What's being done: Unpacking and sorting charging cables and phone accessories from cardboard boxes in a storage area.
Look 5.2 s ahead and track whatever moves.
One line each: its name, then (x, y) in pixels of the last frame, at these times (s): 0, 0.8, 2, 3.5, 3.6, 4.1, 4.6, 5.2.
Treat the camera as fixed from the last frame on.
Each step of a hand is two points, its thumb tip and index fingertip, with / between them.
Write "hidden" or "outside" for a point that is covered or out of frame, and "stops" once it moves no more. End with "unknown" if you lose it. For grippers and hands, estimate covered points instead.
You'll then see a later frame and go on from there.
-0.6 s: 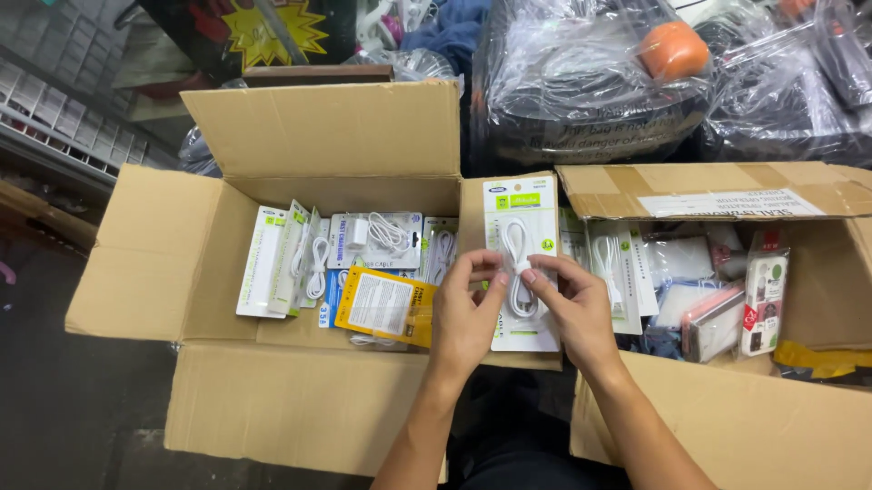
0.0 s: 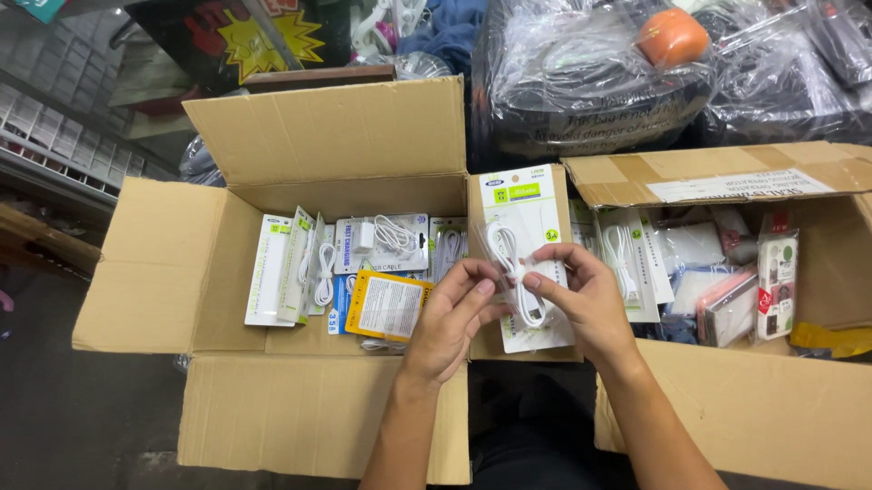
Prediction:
coiled white cable in clear plastic blister: (515, 276) (501, 312) (477, 235) (532, 233) (528, 236) (483, 216) (466, 224) (461, 232)
white and green cable backing card: (526, 259) (514, 286) (558, 304) (604, 312) (602, 314) (565, 301) (539, 310) (521, 303)
left hand: (488, 282)/(493, 275) (508, 327)/(508, 297) (485, 245)/(481, 231) (540, 236)/(533, 229) (535, 236)/(528, 230) (490, 221)/(479, 217) (471, 226)/(466, 223) (463, 234)/(463, 229)
right hand: (529, 279)/(536, 257) (514, 311)/(516, 278) (574, 289)/(557, 265) (628, 297)/(609, 267) (625, 297)/(606, 266) (590, 290)/(579, 257) (558, 297)/(546, 266) (540, 282)/(528, 259)

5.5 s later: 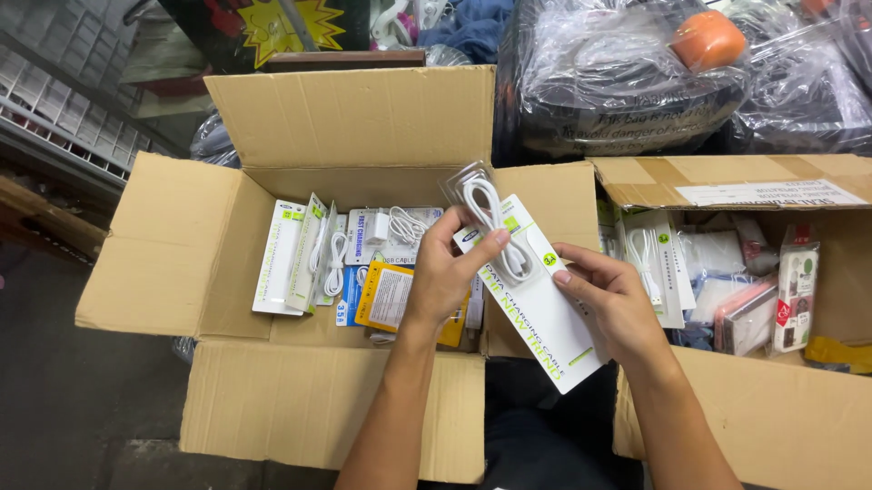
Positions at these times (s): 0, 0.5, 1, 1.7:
coiled white cable in clear plastic blister: (496, 229) (499, 227) (509, 238) (520, 248)
white and green cable backing card: (534, 293) (531, 286) (540, 296) (524, 252)
left hand: (501, 234)/(496, 225) (516, 243)/(494, 214) (522, 247)/(487, 181) (533, 260)/(502, 192)
right hand: (556, 275)/(544, 251) (559, 270)/(546, 245) (566, 277)/(551, 253) (544, 232)/(534, 214)

